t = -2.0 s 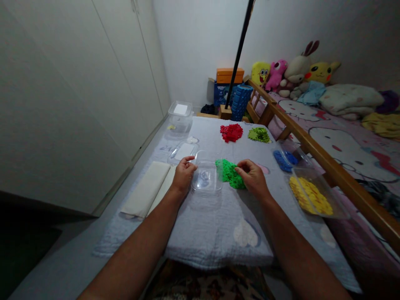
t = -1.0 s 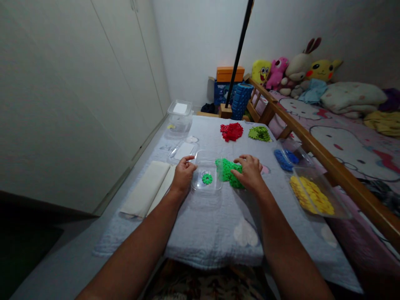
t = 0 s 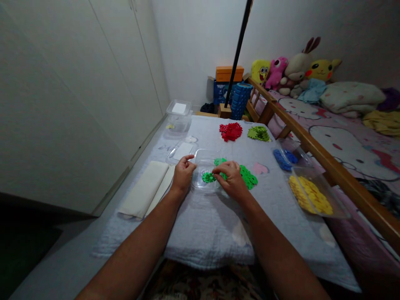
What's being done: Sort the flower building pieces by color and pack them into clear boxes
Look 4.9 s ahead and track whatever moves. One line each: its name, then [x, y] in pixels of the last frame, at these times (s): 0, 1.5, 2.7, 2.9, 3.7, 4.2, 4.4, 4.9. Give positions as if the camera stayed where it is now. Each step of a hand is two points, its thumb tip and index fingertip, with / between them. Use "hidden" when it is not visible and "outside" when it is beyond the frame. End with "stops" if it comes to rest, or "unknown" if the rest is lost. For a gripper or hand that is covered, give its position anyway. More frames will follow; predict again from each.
green flower piece: hidden [237, 171] [209, 178] [209, 178] [209, 178] hidden hidden hidden
green flower piece: hidden hidden hidden hidden [235, 163] [206, 178] [204, 179] hidden
right hand: [215, 175]/[211, 175] [235, 167]/[233, 166] [217, 169]/[213, 161] [219, 171]/[216, 165] [236, 162]/[231, 164] [208, 177]/[205, 178] [206, 179]/[203, 182] [223, 165]/[221, 160]

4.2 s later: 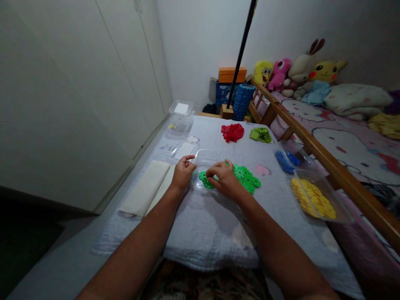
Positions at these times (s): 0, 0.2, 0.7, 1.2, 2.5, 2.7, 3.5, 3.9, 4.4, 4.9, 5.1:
green flower piece: hidden hidden hidden hidden hidden hidden [231, 161] [213, 172] [211, 178] hidden hidden
right hand: [208, 178]/[206, 178] [207, 180]/[204, 183] [224, 166]/[222, 161] [228, 167]/[226, 165] [221, 163]/[217, 162] [228, 163]/[226, 158] [233, 160]/[233, 161] [216, 169]/[213, 169] [217, 171]/[213, 172] [228, 170]/[227, 169] [229, 170]/[227, 169]

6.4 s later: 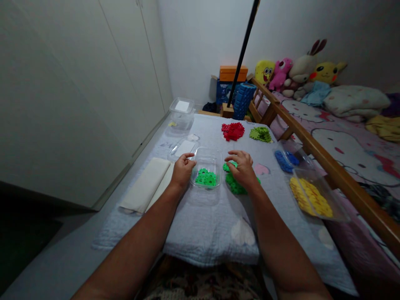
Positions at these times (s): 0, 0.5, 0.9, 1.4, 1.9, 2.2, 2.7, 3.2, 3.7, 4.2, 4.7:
green flower piece: hidden hidden [234, 171] [234, 170] [223, 168] [206, 173] hidden hidden hidden hidden hidden
green flower piece: hidden hidden hidden hidden hidden hidden hidden hidden [227, 168] [211, 172] hidden
right hand: [227, 163]/[223, 163] [230, 181]/[227, 174] [232, 171]/[231, 171] [232, 174]/[231, 172] [224, 165]/[226, 166] [209, 173]/[209, 174] [223, 164]/[219, 164] [230, 178]/[228, 172] [233, 166]/[232, 168] [216, 169]/[215, 170] [219, 167]/[215, 165]

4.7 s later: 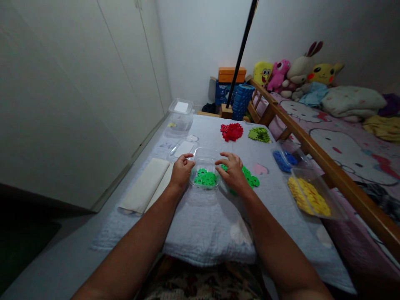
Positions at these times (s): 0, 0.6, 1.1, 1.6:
right hand: [218, 167]/[214, 165] [226, 168]/[226, 163] [228, 166]/[225, 164] [231, 165]/[228, 163]

